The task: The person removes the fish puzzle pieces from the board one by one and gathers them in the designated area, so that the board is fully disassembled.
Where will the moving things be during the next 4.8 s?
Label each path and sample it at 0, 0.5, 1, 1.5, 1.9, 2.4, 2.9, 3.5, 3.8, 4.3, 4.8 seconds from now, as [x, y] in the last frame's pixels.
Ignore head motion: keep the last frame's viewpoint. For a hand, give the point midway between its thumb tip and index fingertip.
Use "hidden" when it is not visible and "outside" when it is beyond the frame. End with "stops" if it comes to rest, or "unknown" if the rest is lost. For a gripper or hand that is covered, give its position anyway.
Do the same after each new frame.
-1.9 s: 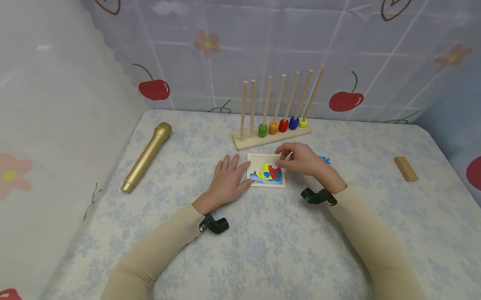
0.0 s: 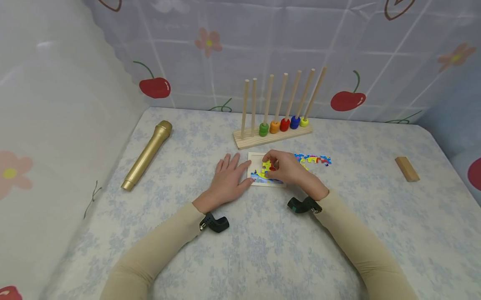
yellow fish-body puzzle piece: [267, 167] [269, 164] [286, 159] [313, 164] [313, 166] stops
right hand: [266, 169] [270, 161] [289, 156] [317, 162] stops

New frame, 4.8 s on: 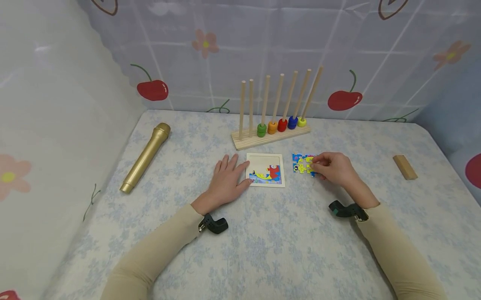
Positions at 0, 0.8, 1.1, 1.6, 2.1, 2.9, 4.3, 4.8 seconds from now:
red fish-head puzzle piece: [274, 170] [273, 169] [273, 169] [275, 169] [276, 168] [291, 156] [324, 168] [322, 168]
right hand: [313, 164] [274, 168] [274, 170] [274, 172] [274, 171] [291, 160] [329, 167] [329, 167]

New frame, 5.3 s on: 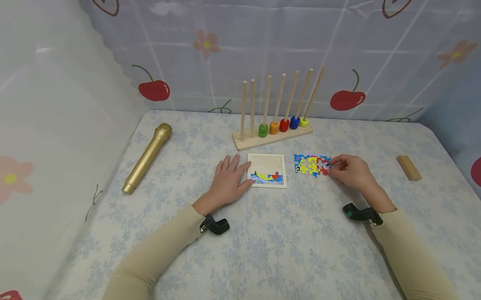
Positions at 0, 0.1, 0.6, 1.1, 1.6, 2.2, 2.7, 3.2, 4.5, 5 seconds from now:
blue fish-tail corner puzzle piece: [256, 178] [256, 178] [256, 178] [256, 178] [256, 178] [256, 178] [255, 177] [255, 176] [267, 165] [304, 165]
right hand: [331, 169] [331, 168] [331, 168] [331, 168] [331, 166] [282, 168] [256, 176] [255, 176] [270, 164] [302, 168]

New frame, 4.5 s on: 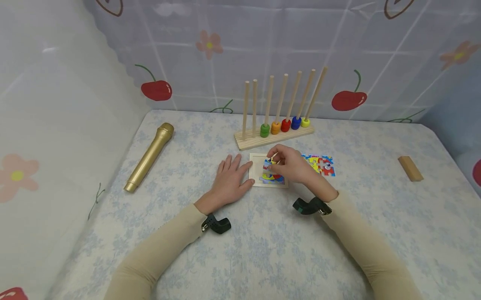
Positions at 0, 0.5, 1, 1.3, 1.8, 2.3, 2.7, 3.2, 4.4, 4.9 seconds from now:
blue fish-tail corner puzzle piece: [268, 165] [306, 165] [304, 177] [303, 177] [301, 178] [302, 178] [302, 178] [301, 178] hidden hidden
right hand: [271, 164] [303, 168] [306, 179] [306, 178] [305, 179] [306, 182] [306, 182] [306, 181] [270, 173] [268, 177]

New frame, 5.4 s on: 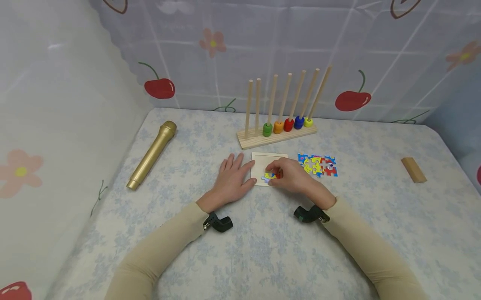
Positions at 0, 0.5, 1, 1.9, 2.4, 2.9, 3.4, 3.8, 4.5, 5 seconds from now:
yellow and blue edge puzzle piece: [269, 178] [269, 177] [269, 177] [280, 167] [317, 170] [320, 178] stops
right hand: [270, 177] [270, 179] [271, 178] [284, 167] [319, 171] [321, 179] [322, 181] [324, 180] stops

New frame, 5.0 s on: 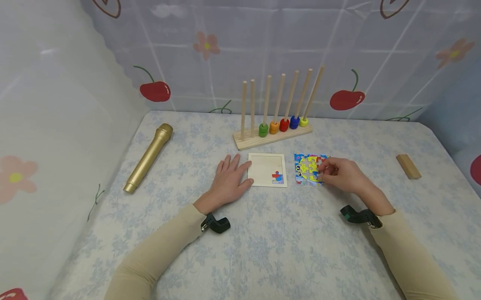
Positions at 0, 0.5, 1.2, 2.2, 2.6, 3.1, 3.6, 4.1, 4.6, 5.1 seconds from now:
red and blue corner puzzle piece: [277, 178] [277, 178] [276, 176] [278, 175] [278, 175] [278, 173] [300, 166] [327, 172] [329, 177] [329, 178]
right hand: [321, 176] [300, 168] [277, 174] [277, 179] [277, 180] [277, 177] [301, 170] [326, 173] [333, 178] [333, 180]

